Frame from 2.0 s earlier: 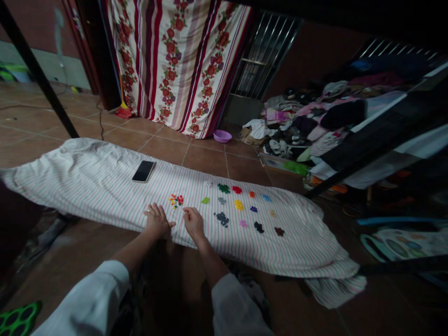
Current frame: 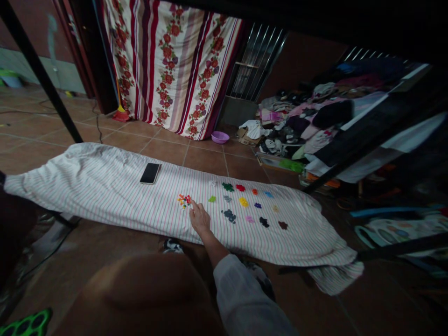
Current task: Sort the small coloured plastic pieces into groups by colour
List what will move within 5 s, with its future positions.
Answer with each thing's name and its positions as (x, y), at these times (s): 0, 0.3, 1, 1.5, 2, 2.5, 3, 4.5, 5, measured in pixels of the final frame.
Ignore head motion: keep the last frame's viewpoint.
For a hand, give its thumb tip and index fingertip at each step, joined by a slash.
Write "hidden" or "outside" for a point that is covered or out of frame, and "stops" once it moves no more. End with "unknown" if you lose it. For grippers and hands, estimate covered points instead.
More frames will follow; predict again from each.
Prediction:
small orange plastic piece: hidden hidden hidden hidden hidden (192, 204) (194, 205) (258, 197) hidden
right hand: (192, 210)/(191, 201) (192, 211)/(192, 202) (197, 209)/(194, 205) (196, 208)/(193, 207) (194, 205)/(190, 203) (192, 205)/(190, 203) (195, 206)/(192, 205) (259, 198)/(257, 196) unknown

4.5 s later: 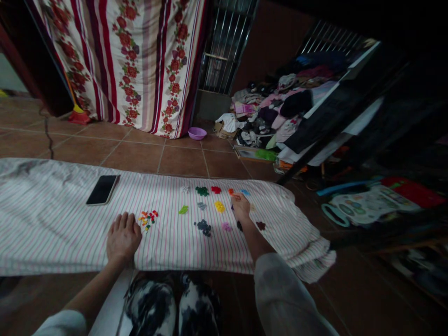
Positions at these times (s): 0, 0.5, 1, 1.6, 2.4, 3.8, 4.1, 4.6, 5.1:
small red plastic piece: hidden hidden hidden hidden (155, 220) (203, 193) (211, 189) (211, 188) hidden

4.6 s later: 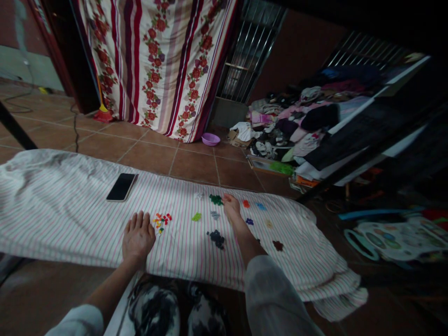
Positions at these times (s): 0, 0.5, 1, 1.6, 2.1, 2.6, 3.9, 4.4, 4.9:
left hand: (150, 226)/(147, 214) (149, 226)/(147, 214) (152, 226)/(148, 215) (164, 236)/(156, 214) (172, 224)/(173, 214) (166, 223)/(170, 212) (152, 227)/(152, 215) stops
right hand: (224, 198)/(222, 195) (182, 219)/(179, 213) (175, 228)/(169, 214) (178, 227)/(173, 213) (180, 223)/(176, 212) (182, 224)/(176, 216) (172, 223)/(170, 220) (175, 224)/(171, 219) (177, 222)/(175, 219)

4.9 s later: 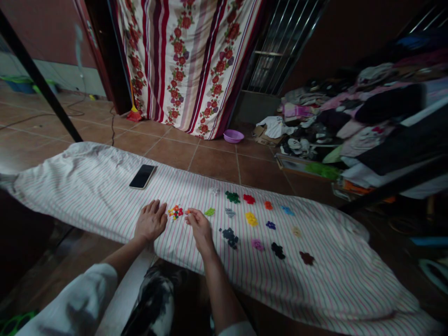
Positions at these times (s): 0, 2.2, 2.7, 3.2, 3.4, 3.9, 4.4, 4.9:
small orange plastic piece: (187, 213) hidden (270, 208) hidden hidden hidden hidden hidden

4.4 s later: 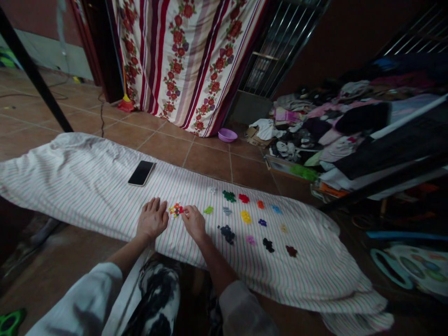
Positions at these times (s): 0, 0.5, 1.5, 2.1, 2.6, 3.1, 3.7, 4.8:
small red plastic piece: (184, 211) (186, 212) (237, 200) (249, 202) (249, 202) hidden hidden hidden
right hand: (184, 213)/(182, 212) (187, 215)/(185, 212) (240, 204)/(237, 200) (252, 203)/(248, 201) (253, 204)/(249, 201) (233, 200)/(230, 197) (187, 210)/(180, 206) (185, 211)/(182, 209)

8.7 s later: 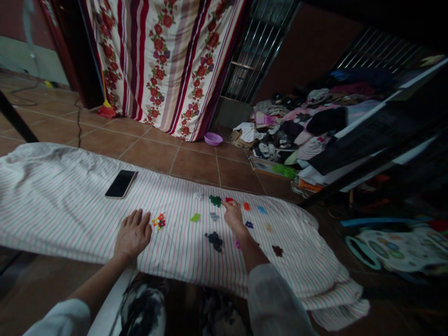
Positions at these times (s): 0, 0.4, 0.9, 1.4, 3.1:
right hand: (230, 210)/(222, 203) (223, 205)/(216, 201) (173, 220)/(166, 218) (167, 222)/(161, 220) unknown

